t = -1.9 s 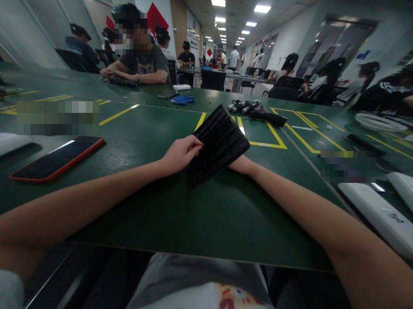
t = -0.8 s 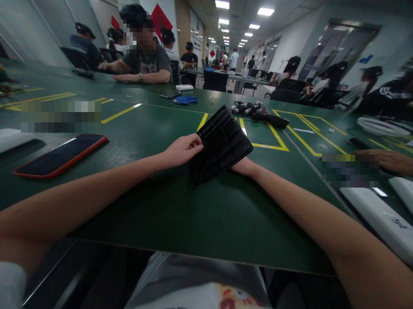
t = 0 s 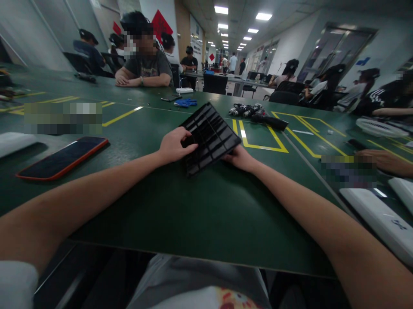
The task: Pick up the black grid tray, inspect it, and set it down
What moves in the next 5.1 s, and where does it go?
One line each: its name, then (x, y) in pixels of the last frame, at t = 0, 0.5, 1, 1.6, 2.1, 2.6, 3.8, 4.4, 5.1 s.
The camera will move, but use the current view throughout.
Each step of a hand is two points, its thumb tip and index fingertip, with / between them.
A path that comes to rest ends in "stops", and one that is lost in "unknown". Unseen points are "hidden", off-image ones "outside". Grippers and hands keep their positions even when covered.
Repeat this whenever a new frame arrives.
black grid tray: (208, 138) (181, 128) (156, 119) (156, 119) (156, 119) hidden (221, 148) stops
right hand: (220, 153)/(216, 139) (249, 139)/(252, 133) (216, 157)/(214, 148) (250, 141)/(256, 134) (251, 141)/(254, 135) (249, 141)/(255, 138) (217, 158)/(212, 147) (216, 157)/(208, 151) (216, 157)/(209, 154)

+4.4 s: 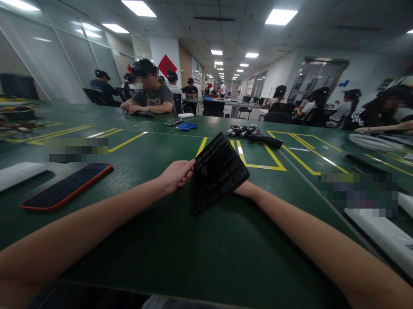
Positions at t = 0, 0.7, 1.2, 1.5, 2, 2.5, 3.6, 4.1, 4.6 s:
black grid tray: (219, 172) (220, 172) (219, 172) (219, 172) (217, 173) (216, 173) (216, 174) (164, 136) (146, 140)
left hand: (196, 161)/(192, 170) (203, 170)/(203, 171) (203, 171)/(204, 170) (203, 170)/(203, 170) (203, 170)/(202, 171) (203, 170)/(201, 173) (207, 177)/(204, 168) (169, 140)/(158, 143) (163, 143)/(167, 141)
right hand: (215, 180)/(208, 174) (215, 180)/(209, 177) (215, 180)/(208, 176) (215, 181)/(210, 178) (214, 181)/(208, 173) (211, 179)/(208, 171) (211, 178)/(207, 170) (249, 153)/(251, 142) (245, 157)/(249, 148)

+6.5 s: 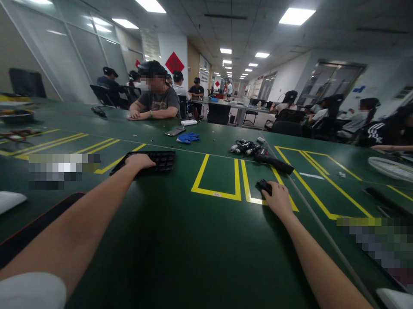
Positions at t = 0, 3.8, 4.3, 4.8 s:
black grid tray: hidden (225, 213) (225, 213) (206, 178)
small black plastic bracket: (265, 187) hidden hidden (242, 190)

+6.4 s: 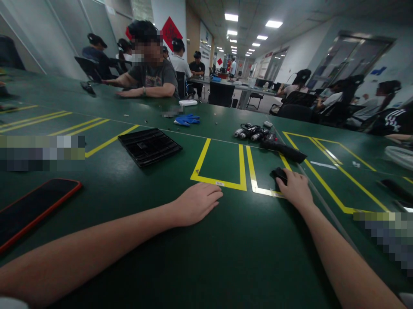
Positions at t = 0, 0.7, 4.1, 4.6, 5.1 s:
black grid tray: (150, 146) (150, 146) (235, 203) (234, 203) (212, 172)
left hand: (217, 203)/(224, 197) (167, 136)/(166, 142) (216, 190)/(211, 193) (213, 194)/(211, 186) (198, 177)/(193, 166)

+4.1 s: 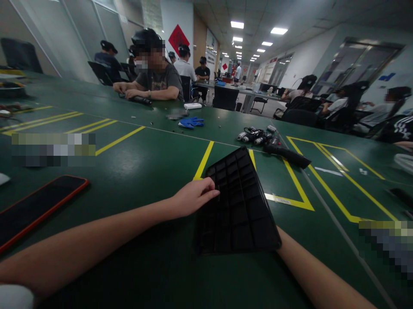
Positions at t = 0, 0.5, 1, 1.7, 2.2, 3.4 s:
black grid tray: (236, 206) (235, 205) (214, 174) (140, 147) (141, 147) (147, 148)
left hand: (218, 192)/(213, 195) (215, 196)/(213, 188) (200, 178)/(196, 167) (153, 141)/(156, 142) (188, 170)/(193, 163) (139, 140)/(135, 146)

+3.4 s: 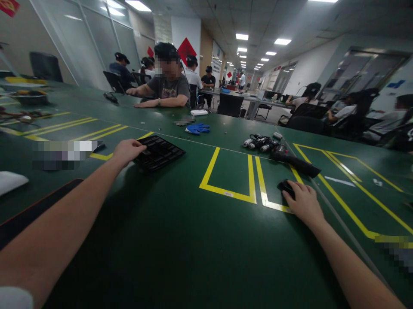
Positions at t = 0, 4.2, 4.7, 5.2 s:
black grid tray: (156, 153) (245, 215) (207, 171) (138, 150)
small black plastic bracket: (288, 190) hidden (255, 192) (292, 186)
left hand: (149, 145)/(145, 151) (224, 216)/(224, 192) (199, 175)/(195, 167) (154, 148)/(147, 152)

